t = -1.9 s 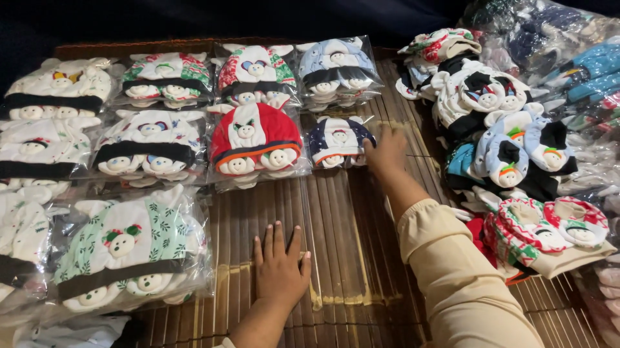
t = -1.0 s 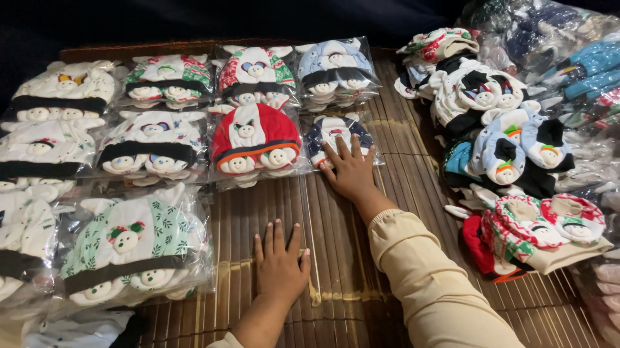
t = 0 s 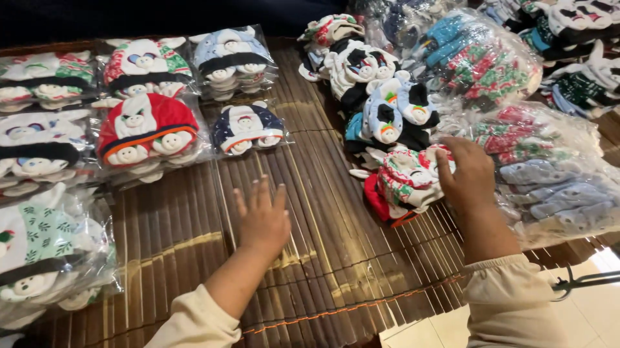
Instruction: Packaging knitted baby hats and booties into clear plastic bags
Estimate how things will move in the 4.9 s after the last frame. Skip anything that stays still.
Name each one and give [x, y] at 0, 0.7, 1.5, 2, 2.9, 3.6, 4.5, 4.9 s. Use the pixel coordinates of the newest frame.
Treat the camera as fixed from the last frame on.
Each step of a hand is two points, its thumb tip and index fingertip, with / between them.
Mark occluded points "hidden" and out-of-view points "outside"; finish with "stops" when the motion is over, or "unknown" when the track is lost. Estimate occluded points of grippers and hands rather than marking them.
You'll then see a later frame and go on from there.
red, green and white baby hat with ears: [411, 188] [416, 188] [365, 161] [248, 230] [241, 230] stops
red and green patterned baby bootie: [406, 170] [404, 170] [349, 146] [226, 222] [217, 229] [167, 248] stops
red and green patterned baby bootie: [438, 162] [441, 162] [393, 143] [265, 213] [247, 228] [264, 224] [260, 227] [249, 230]
left hand: [283, 215]/[281, 187] [399, 176]/[379, 169] [334, 162]/[333, 137] [213, 238]/[210, 221] [240, 254]/[230, 225] [179, 264]/[179, 241] [191, 278]/[190, 251] [191, 283]/[187, 253]
right hand: [433, 154]/[441, 139] [451, 169]/[465, 173] [393, 160]/[402, 158] [277, 222]/[286, 216] [258, 251]/[257, 222] [296, 228]/[285, 212] [302, 213]/[302, 211] [336, 157]/[341, 149]

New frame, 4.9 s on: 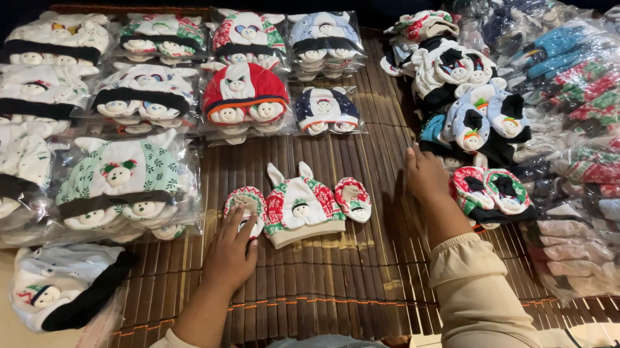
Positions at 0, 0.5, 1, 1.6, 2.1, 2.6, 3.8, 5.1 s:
red, green and white baby hat with ears: [302, 208] [302, 208] [301, 202] [301, 202] [306, 203] [306, 202] [307, 202] [313, 199]
red and green patterned baby bootie: [353, 199] [353, 199] [353, 199] [353, 199] [353, 199] [353, 199] [353, 199] [364, 191]
left hand: [253, 242]/[255, 215] [265, 222]/[266, 200] [300, 197]/[296, 174] [321, 236]/[317, 208] [315, 242]/[322, 217] [307, 239]/[309, 207] [287, 228]/[293, 206] [312, 212]/[318, 193]
right hand: [409, 153]/[413, 147] [334, 203]/[338, 175] [313, 234]/[301, 216] [319, 180]/[321, 165] [315, 165]/[325, 150] [316, 165]/[323, 147] [341, 238]/[333, 206] [369, 212]/[368, 194]

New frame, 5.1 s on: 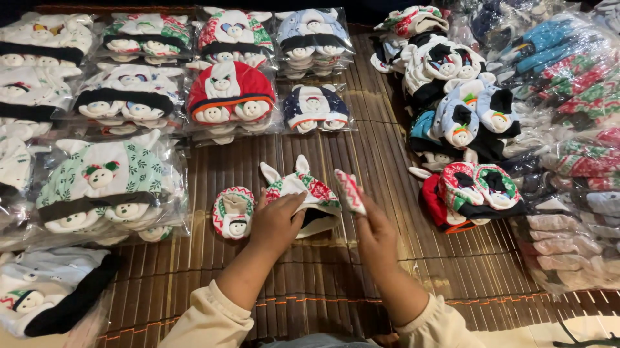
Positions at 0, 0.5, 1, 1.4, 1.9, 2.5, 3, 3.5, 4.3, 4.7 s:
red and green patterned baby bootie: [233, 213] [233, 213] [233, 213] [233, 213] [233, 213] [233, 213] [233, 213] [239, 210] [342, 196] [294, 222]
red and green patterned baby bootie: [350, 191] [307, 217] [323, 217] [325, 222] [327, 229] stops
left hand: [302, 213]/[307, 193] [292, 208]/[297, 191] [307, 210]/[308, 187] [307, 215]/[317, 198] [306, 220]/[315, 201] [292, 229]/[306, 207] [282, 219]/[277, 208] [296, 227]/[299, 206] [292, 230]/[296, 214] [284, 217]/[284, 211]
right hand: [359, 212]/[357, 194] [309, 252]/[299, 230] [317, 239]/[314, 222] [325, 232]/[319, 215] [341, 219]/[331, 210] [339, 227]/[330, 214] [261, 227]/[267, 211] [238, 227]/[234, 216] [350, 206]/[354, 192] [300, 240]/[287, 226]

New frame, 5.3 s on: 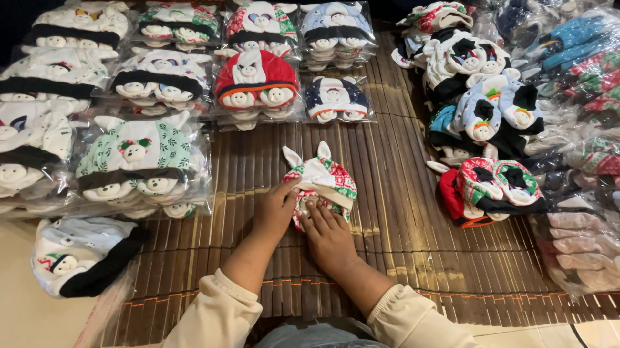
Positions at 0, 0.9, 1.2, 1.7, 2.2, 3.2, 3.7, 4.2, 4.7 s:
red and green patterned baby bootie: [309, 209] hidden hidden [313, 218] [313, 219] [312, 222] stops
red and green patterned baby bootie: [345, 213] [345, 213] [345, 213] [338, 218] [337, 218] [337, 218] [336, 220] stops
left hand: [296, 193]/[301, 180] [298, 204]/[306, 190] [296, 205]/[305, 190] [302, 212]/[308, 209] [306, 227]/[306, 221] [306, 223]/[308, 208] [314, 200]/[304, 172] [314, 203]/[301, 173] [313, 208]/[284, 179]
right hand: [306, 224]/[297, 211] [296, 228]/[304, 219] [307, 232]/[305, 213] [346, 222]/[341, 218] [341, 223]/[338, 215] [341, 224]/[345, 219] [316, 198]/[320, 172] [315, 205]/[331, 173] [321, 205]/[341, 175]

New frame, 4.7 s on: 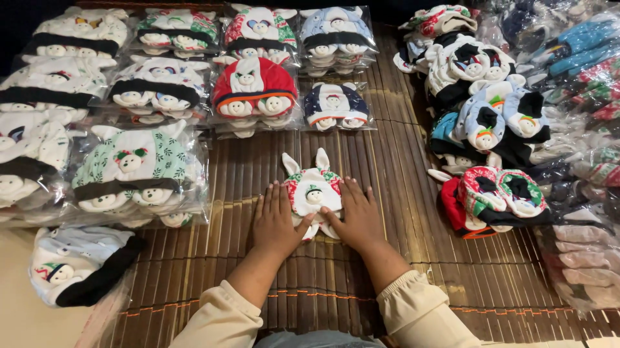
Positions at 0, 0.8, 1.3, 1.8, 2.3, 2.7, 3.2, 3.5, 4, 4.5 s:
clear plastic bag: hidden hidden hidden [50, 327] [25, 342] [23, 341] [74, 337] [174, 302] [239, 260] [245, 271]
left hand: [313, 215]/[284, 186] [125, 314]/[105, 299] [88, 334]/[72, 327] [97, 317]/[90, 306] [103, 307]/[99, 303] [98, 320]/[92, 302] [107, 305]/[95, 288] [117, 309]/[92, 293] [260, 264]/[248, 234] [279, 263]/[263, 230]
right hand: [321, 212]/[341, 182] [326, 204]/[319, 191] [323, 201]/[316, 182] [272, 229]/[260, 215] [143, 305]/[123, 288] [124, 297]/[113, 294] [176, 275]/[165, 276] [247, 242]/[237, 246] [318, 219]/[308, 221] [338, 209]/[357, 206]

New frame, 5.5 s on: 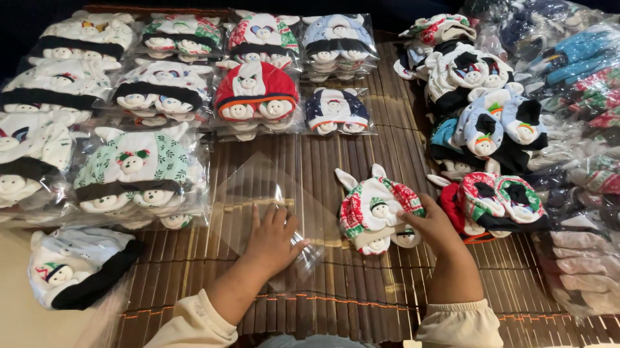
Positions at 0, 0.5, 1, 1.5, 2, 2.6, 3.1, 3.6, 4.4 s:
red, green and white baby hat with ears: [379, 207] [377, 208] [380, 203] [369, 200] [364, 198] [364, 198] [361, 200] [372, 199] [363, 268]
red and green patterned baby bootie: [374, 245] [378, 244] [379, 244] [381, 241] [377, 240] [372, 238] [379, 236] [395, 232] [416, 277]
red and green patterned baby bootie: [407, 237] [406, 234] [408, 234] hidden hidden hidden hidden hidden [411, 262]
clear plastic bag: [268, 218] [279, 228] [274, 213] [274, 213] [274, 213] [274, 213] [275, 225] [272, 216] [273, 210]
left hand: [307, 245]/[293, 222] [313, 254]/[311, 231] [363, 221]/[370, 214] [370, 223]/[371, 221] [363, 224]/[369, 217] [359, 221]/[364, 214] [312, 276]/[307, 243] [297, 269]/[304, 249] [300, 248]/[302, 244]
right hand: [401, 216]/[407, 198] [396, 213]/[405, 196] [388, 214]/[407, 198] [382, 216]/[392, 183] [363, 236]/[374, 205] [362, 234]/[367, 208] [366, 236]/[375, 209] [379, 229]/[394, 204] [402, 294]/[393, 254]

